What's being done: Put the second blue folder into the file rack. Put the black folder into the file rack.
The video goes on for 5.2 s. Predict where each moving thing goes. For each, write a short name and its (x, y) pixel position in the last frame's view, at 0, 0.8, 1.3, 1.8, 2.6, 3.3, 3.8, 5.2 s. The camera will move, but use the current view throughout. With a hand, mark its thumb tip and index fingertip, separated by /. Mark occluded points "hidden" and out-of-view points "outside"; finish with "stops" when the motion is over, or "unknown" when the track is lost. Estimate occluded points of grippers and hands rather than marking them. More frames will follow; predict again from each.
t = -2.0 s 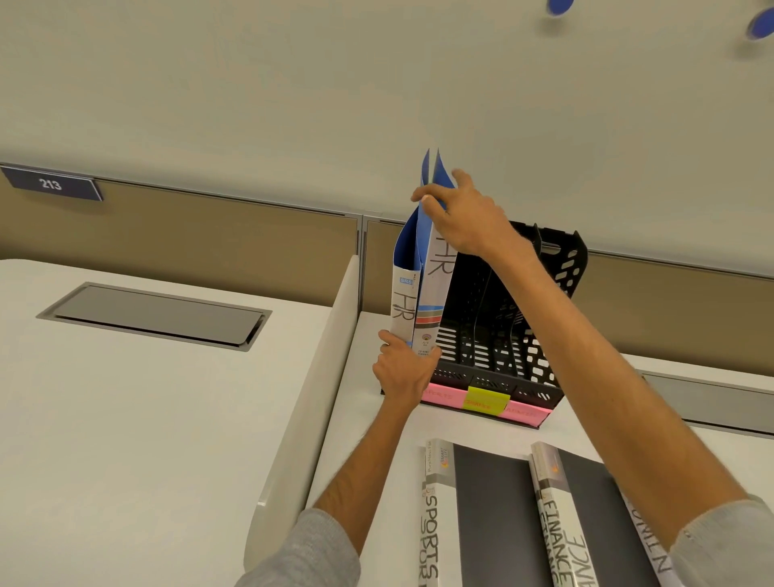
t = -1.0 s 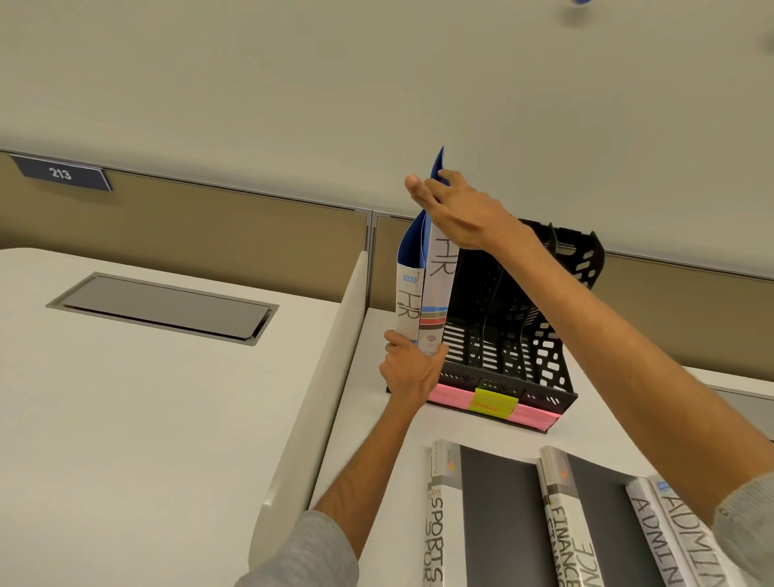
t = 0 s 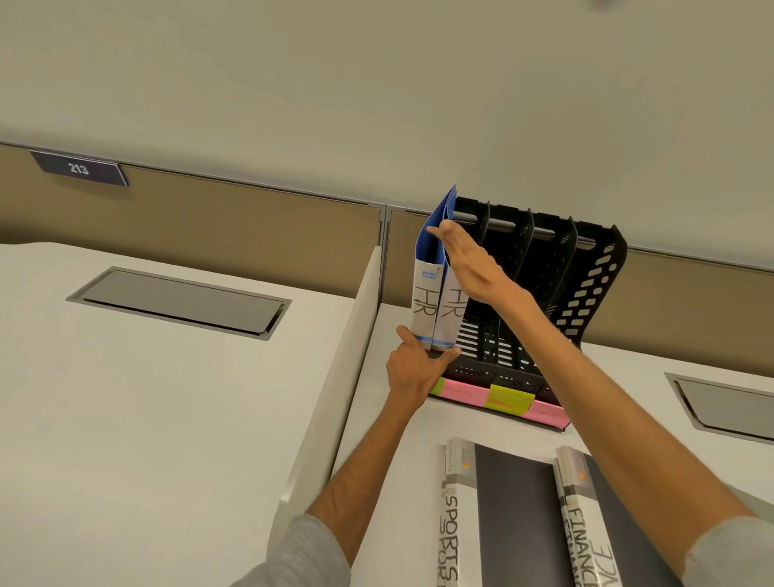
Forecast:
black SPORTS folder: (508, 520) (508, 520) (508, 520) (486, 526) (474, 537) (478, 475) (490, 396) (490, 267)
left hand: (458, 346)/(414, 332) (437, 429)/(417, 404) (452, 519)/(443, 510) outside/(447, 558) outside/(467, 578) (570, 567)/(536, 513) (615, 530)/(578, 473) (497, 364)/(478, 344)
right hand: (444, 226)/(441, 220) (503, 356)/(492, 354) (514, 517)/(510, 507) outside/(525, 555) outside/(517, 549) (566, 412)/(568, 373) (591, 319)/(586, 267) (559, 164)/(559, 139)

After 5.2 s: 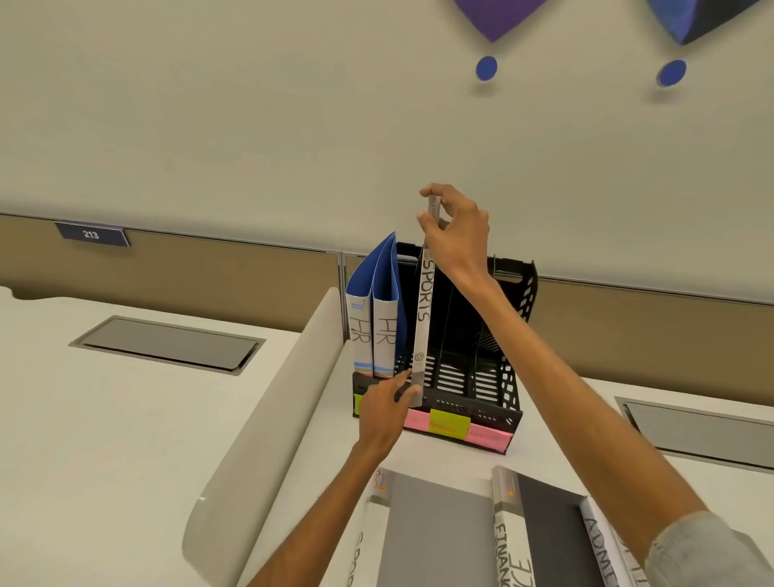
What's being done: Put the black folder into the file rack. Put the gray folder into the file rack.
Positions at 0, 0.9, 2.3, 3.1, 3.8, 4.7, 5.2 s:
black SPORTS folder: (424, 300) (417, 299) (408, 320) stops
gray SPORTS folder: (433, 533) (433, 533) (433, 533) (427, 567) (436, 497) (442, 333) (438, 333)
left hand: (418, 383)/(406, 367) (410, 374)/(400, 377) (386, 556)/(339, 546) outside/(355, 574) (428, 537)/(398, 485) (457, 413)/(431, 368) (450, 389)/(430, 347)
right hand: (422, 213)/(422, 195) (413, 233)/(418, 219) (426, 530)/(433, 501) (425, 580)/(432, 542) (435, 449)/(448, 424) (442, 251)/(451, 225) (442, 263)/(442, 255)

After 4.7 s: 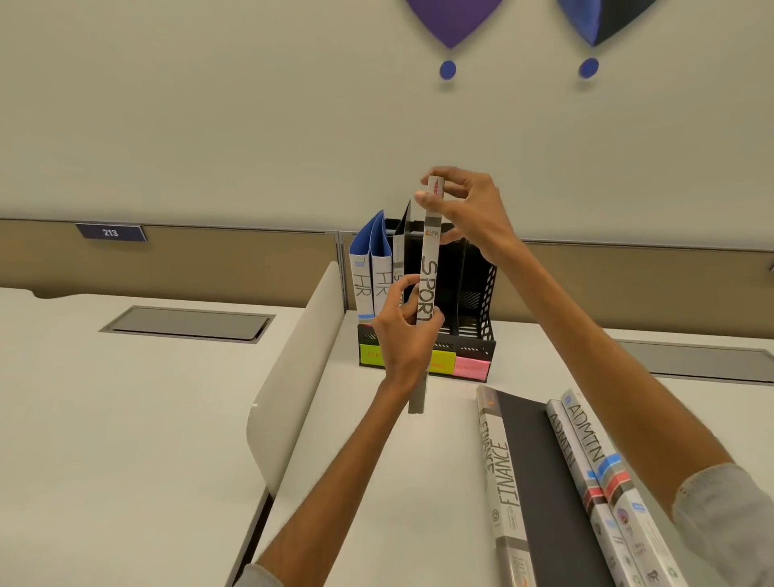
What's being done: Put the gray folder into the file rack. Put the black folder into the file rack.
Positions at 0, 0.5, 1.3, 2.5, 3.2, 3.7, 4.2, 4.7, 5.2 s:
gray SPORTS folder: (428, 288) (425, 289) (410, 277) stops
black FINANCE folder: (538, 490) (538, 490) (538, 490) (538, 490) (538, 490) (538, 490) (538, 490) (538, 490) (538, 511)
left hand: (439, 308)/(419, 276) (435, 306)/(418, 278) (409, 339)/(401, 331) (409, 323)/(392, 327) (416, 323)/(394, 329) (405, 335)/(402, 339) (419, 366)/(416, 376) (504, 450)/(464, 441) (526, 503)/(495, 484)
right hand: (420, 193)/(426, 178) (422, 208)/(421, 203) (408, 201)/(405, 199) (401, 216)/(401, 211) (410, 255)/(407, 255) (423, 275)/(418, 283) (458, 333)/(456, 343) (520, 413)/(515, 423) (542, 479)/(536, 455)

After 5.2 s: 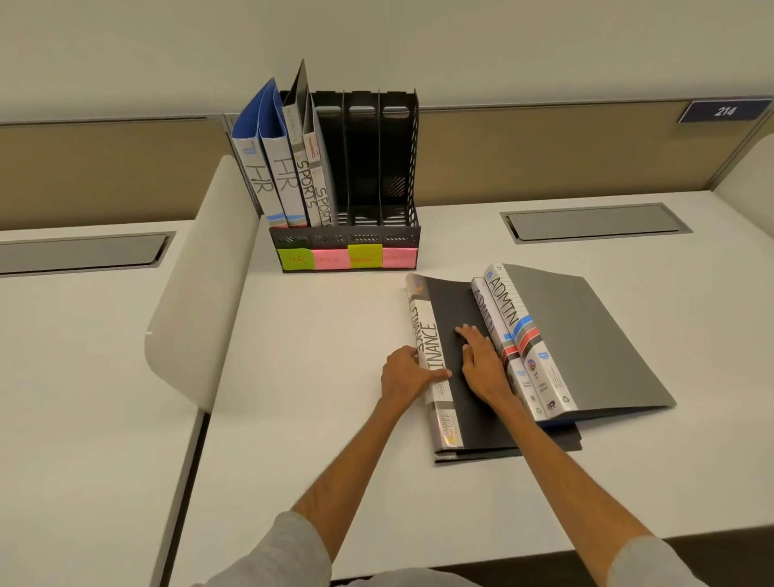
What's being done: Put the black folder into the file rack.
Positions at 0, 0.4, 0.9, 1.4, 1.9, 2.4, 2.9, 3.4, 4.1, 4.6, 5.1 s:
black FINANCE folder: (469, 373) (464, 369) (466, 345) (461, 291) (436, 243) (408, 208) (382, 139) (358, 118) (350, 117) (355, 107) (352, 123)
left hand: (452, 371)/(425, 361) (445, 370)/(424, 361) (463, 340)/(440, 320) (466, 287)/(445, 258) (450, 276)/(426, 247) (421, 256)/(395, 216) (403, 245)/(372, 215) (370, 218)/(354, 199) (362, 221)/(350, 206) (370, 239)/(351, 216) (356, 225)/(349, 209)
right hand: (467, 349)/(461, 329) (464, 350)/(460, 330) (470, 327)/(467, 312) (482, 196)/(482, 186) (436, 109)/(459, 60) (403, 41)/outside outside outside (344, 0)/outside outside outside

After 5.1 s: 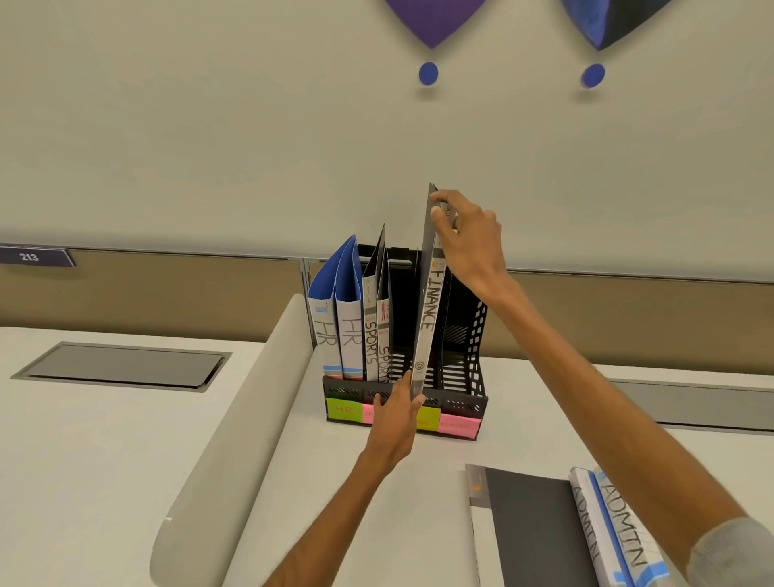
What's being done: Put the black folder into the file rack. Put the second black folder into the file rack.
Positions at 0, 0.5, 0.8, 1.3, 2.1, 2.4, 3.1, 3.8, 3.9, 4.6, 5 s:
black FINANCE folder: (428, 297) (428, 281) (425, 286) (423, 297) (447, 319) stops
black FINANCE folder: (526, 529) (526, 529) (526, 529) (526, 529) (526, 529) (526, 529) outside outside (536, 574) (513, 425) (495, 338)
left hand: (417, 393)/(410, 370) (418, 373)/(411, 370) (418, 375)/(407, 378) (418, 378)/(402, 371) (431, 516)/(415, 497) (466, 562)/(443, 546) outside/(466, 578) outside/(492, 558) outside/(493, 559) (548, 527)/(515, 491) (512, 428)/(492, 414)
right hand: (438, 206)/(432, 196) (436, 203)/(434, 191) (424, 210)/(421, 199) (429, 240)/(433, 222) (460, 424)/(463, 404) (496, 499)/(497, 484) (531, 579)/(533, 539) (521, 564)/(523, 526) (526, 549)/(528, 516) (544, 345)/(568, 301) (528, 242)/(536, 200)

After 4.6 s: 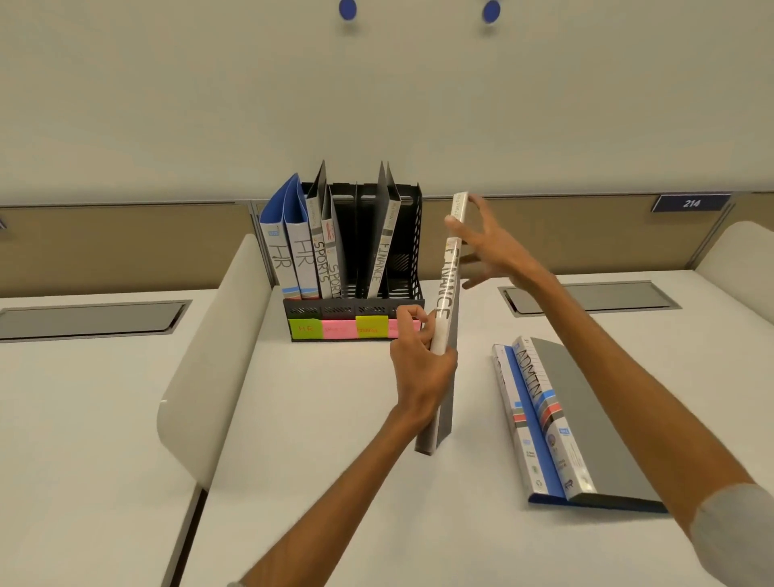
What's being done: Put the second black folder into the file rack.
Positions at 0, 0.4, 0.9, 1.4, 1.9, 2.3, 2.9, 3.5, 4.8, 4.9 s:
black FINANCE folder: (446, 321) (425, 246) (380, 191) (371, 218) (368, 213) (370, 213) (363, 212) (363, 216) (380, 234) (380, 234)
left hand: (454, 346)/(428, 321) (426, 284)/(406, 265) (392, 243)/(368, 222) (385, 292)/(366, 269) (374, 289)/(355, 286) (369, 287)/(353, 297) (372, 287)/(351, 304) (374, 281)/(357, 292) (378, 295)/(350, 277) (381, 296)/(357, 278)
right hand: (446, 222)/(465, 193) (425, 140)/(429, 106) (381, 108)/(386, 77) (361, 149)/(360, 116) (358, 144)/(363, 120) (360, 141)/(364, 119) (346, 148)/(350, 126) (353, 152)/(351, 151) (388, 246)/(396, 221) (393, 255)/(397, 232)

